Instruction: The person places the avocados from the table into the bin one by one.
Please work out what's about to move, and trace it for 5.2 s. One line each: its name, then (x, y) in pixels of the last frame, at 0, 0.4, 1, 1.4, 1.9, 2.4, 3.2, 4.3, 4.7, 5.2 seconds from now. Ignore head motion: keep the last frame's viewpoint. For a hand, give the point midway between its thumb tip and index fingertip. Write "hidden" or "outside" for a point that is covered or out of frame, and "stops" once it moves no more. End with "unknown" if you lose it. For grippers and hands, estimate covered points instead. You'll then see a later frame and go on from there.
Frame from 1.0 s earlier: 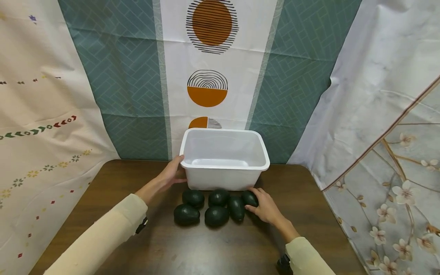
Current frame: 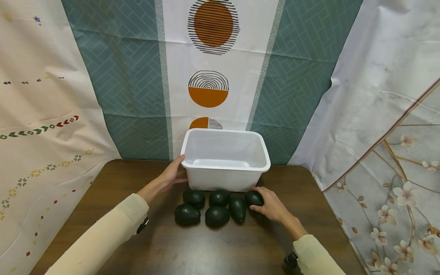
dark green avocado: (254, 199) (253, 196) (247, 193) (243, 193) (238, 191) (234, 190) (232, 189) (228, 184) (228, 183) (231, 180)
right hand: (248, 198) (246, 195) (241, 193) (236, 192) (231, 190) (227, 189) (224, 188) (221, 184) (221, 183) (223, 179)

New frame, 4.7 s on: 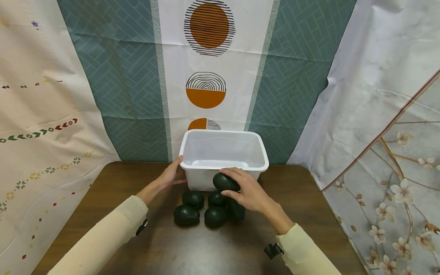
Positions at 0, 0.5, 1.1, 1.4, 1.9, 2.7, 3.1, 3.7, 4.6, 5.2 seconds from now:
dark green avocado: (226, 183) (228, 180) (230, 175) (231, 171) (235, 164) (239, 154) (242, 151) (244, 150) (247, 144) (248, 142)
right hand: (219, 183) (221, 179) (223, 175) (224, 171) (227, 163) (233, 154) (235, 150) (238, 149) (243, 141) (247, 137)

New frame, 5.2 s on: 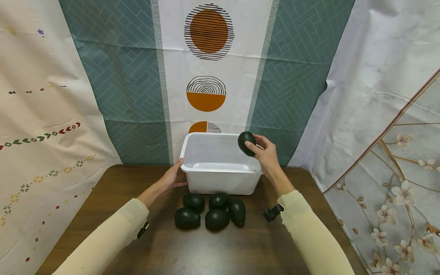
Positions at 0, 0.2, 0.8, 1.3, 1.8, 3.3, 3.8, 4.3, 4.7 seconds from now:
dark green avocado: (247, 144) (248, 144) (250, 145) (249, 146) (215, 167) stops
right hand: (247, 139) (248, 138) (250, 140) (250, 141) (251, 142) (252, 152) (250, 157) (246, 167) (242, 180)

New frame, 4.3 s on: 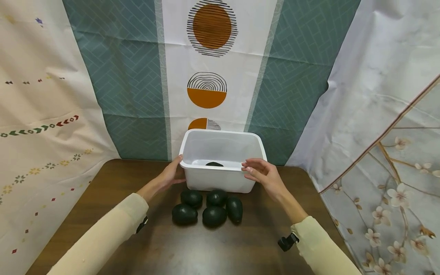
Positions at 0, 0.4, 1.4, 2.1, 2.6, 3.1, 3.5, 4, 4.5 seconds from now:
right hand: (245, 166) (241, 178) (235, 198) (234, 202) (230, 203) (231, 204) stops

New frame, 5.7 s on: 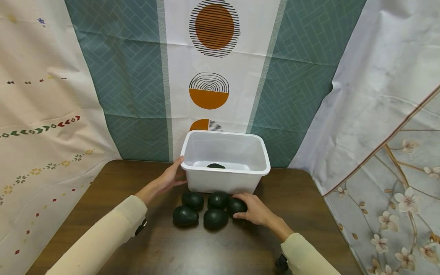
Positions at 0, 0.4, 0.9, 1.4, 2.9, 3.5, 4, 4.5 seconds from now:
dark green avocado: (237, 208) (237, 205) (235, 202) (232, 199) (223, 188) (222, 183) (223, 177) (226, 170)
right hand: (231, 207) (231, 205) (229, 201) (226, 198) (216, 189) (218, 183) (219, 177) (220, 171)

